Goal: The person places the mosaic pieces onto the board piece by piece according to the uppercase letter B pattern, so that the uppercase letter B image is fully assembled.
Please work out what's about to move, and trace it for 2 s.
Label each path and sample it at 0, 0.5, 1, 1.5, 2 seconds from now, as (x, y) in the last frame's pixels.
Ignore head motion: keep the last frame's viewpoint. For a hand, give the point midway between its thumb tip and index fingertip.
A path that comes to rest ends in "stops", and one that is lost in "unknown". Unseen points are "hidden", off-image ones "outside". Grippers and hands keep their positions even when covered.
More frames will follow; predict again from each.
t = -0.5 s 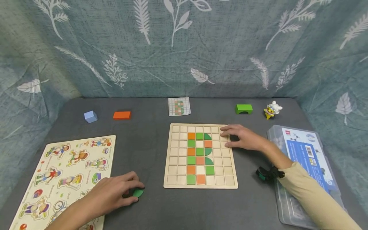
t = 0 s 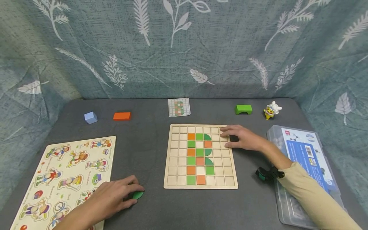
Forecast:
green quarter-circle mosaic piece: (138, 195) (171, 186) (211, 175) (211, 179) (211, 181)
left hand: (136, 194) (167, 185) (203, 174) (204, 179) (202, 181)

